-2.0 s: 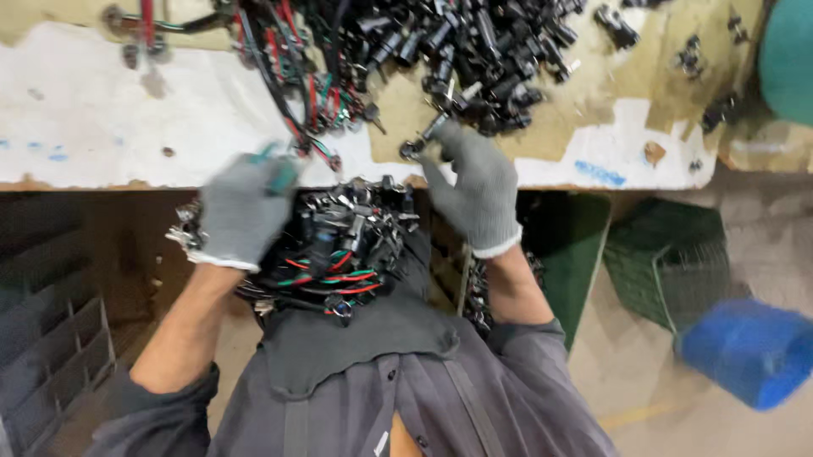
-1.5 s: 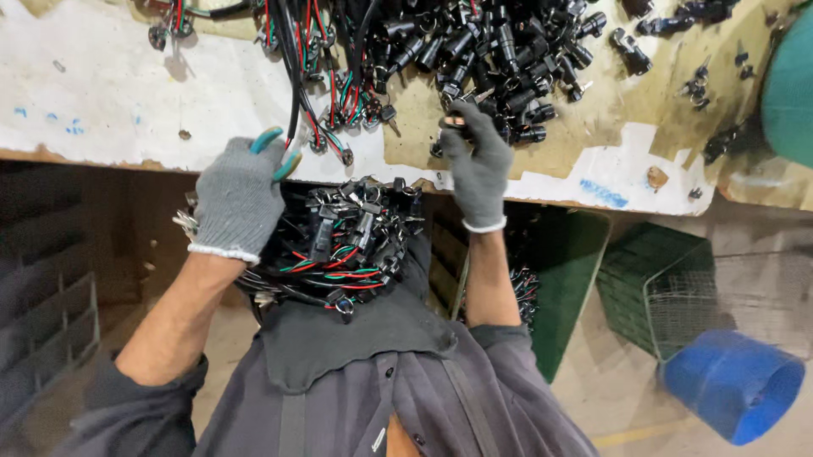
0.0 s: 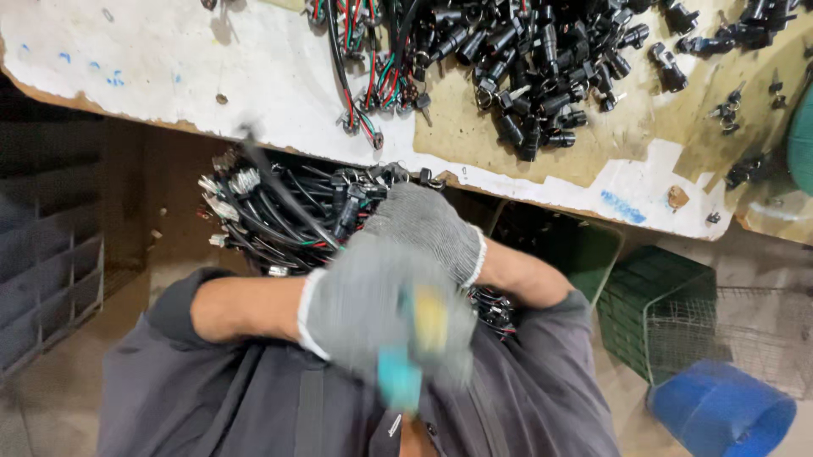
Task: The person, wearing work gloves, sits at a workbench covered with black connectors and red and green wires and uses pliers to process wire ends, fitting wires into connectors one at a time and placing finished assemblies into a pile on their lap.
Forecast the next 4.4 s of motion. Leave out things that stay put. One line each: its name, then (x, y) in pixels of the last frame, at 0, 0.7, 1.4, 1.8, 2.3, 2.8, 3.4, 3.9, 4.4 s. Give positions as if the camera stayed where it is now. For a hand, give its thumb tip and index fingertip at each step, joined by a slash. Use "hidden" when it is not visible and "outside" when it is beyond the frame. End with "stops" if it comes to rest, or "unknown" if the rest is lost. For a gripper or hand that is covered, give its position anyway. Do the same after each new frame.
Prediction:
teal-handled pliers: (413, 343) (335, 109) (335, 153) (368, 180) (385, 356) (344, 123) (287, 114) (295, 88) (310, 134)
black key switch barrel: (509, 128) (502, 122) (414, 189) (415, 204) hidden hidden hidden hidden hidden
black key switch barrel: hidden hidden (509, 103) (509, 103) (509, 103) (512, 107) (515, 112) (455, 169) (421, 186)
black cable with red and green wires: (339, 70) (325, 55) (353, 115) (374, 108) (279, 215) hidden hidden hidden hidden
black cable with red and green wires: hidden hidden hidden (334, 78) (334, 78) (334, 78) (301, 47) (332, 40) (391, 85)
left hand: (405, 320)/(407, 309) (336, 137)/(340, 112) (384, 177)/(391, 129) (383, 196)/(398, 172) (411, 306)/(413, 269) (362, 161)/(332, 150) (310, 154)/(289, 133) (297, 113)/(296, 100) (356, 170)/(359, 131)
right hand: (372, 271)/(370, 242) (496, 141)/(514, 123) (381, 213)/(401, 167) (379, 233)/(393, 177) (366, 291)/(368, 248) (493, 145)/(508, 121) (492, 132)/(527, 94) (424, 166)/(444, 147) (383, 212)/(407, 167)

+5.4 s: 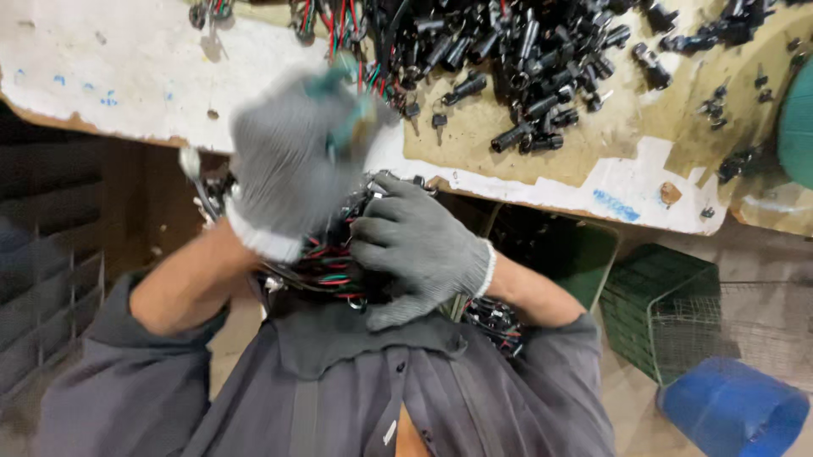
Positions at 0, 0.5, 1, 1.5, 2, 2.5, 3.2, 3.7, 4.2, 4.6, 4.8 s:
teal-handled pliers: (343, 117) (322, 96) (316, 75) (295, 57) (354, 161) (376, 392) (335, 89) (299, 68) (326, 141) (340, 135) (177, 146)
black key switch barrel: (466, 88) (466, 90) (488, 168) (433, 192) (403, 207) hidden hidden hidden hidden hidden hidden
black key switch barrel: hidden hidden hidden hidden hidden hidden hidden (471, 117) (403, 187) (395, 192) hidden
black cable with red and green wires: hidden (343, 67) (347, 66) (350, 69) (389, 122) (323, 169) hidden hidden hidden hidden hidden
black cable with red and green wires: hidden hidden hidden hidden hidden hidden hidden (353, 53) (381, 106) (380, 103) (375, 141)
left hand: (389, 144)/(382, 124) (337, 122)/(326, 97) (329, 93)/(331, 76) (345, 102)/(349, 70) (375, 188)/(391, 147) (420, 341)/(422, 317) (341, 115)/(333, 94) (342, 96)/(341, 74) (385, 173)/(389, 144) (362, 169)/(372, 138) (297, 218)/(289, 184)
right hand: (378, 300)/(361, 238) (472, 84)/(475, 72) (466, 165)/(488, 141) (387, 199)/(422, 173) (371, 242)/(378, 184) (355, 288)/(356, 234) (428, 29)/outside (440, 95)/(465, 87) (375, 234)/(393, 164) (360, 213)/(366, 171) (356, 236)/(373, 200)

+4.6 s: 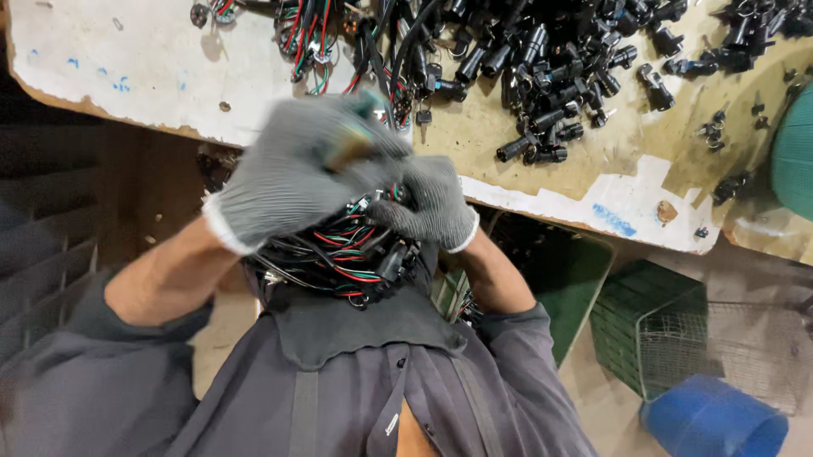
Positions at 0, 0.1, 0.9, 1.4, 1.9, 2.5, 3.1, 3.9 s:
teal-handled pliers: (353, 137) (196, 139) (332, 90) (341, 100) (334, 64) (259, 24) (355, 129) (326, 98)
black key switch barrel: (447, 89) (447, 89) (447, 89) (453, 98) (529, 111) (412, 84) (390, 134) (415, 122)
black cable with red and green wires: (391, 108) (383, 145) (308, 246) hidden hidden hidden hidden hidden
black cable with red and green wires: hidden hidden hidden hidden hidden hidden (383, 80) (366, 70)
left hand: (372, 172)/(384, 143) (308, 217)/(303, 182) (345, 101)/(334, 91) (325, 104)/(323, 97) (361, 88)/(339, 80) (327, 55)/(313, 73) (348, 153)/(344, 133) (336, 131)/(323, 116)
right hand: (365, 215)/(372, 174) (358, 238)/(378, 203) (451, 119)/(472, 91) (439, 111)/(468, 94) (540, 111)/(521, 95) (386, 60)/(413, 57) (376, 128)/(390, 111) (385, 133)/(420, 120)

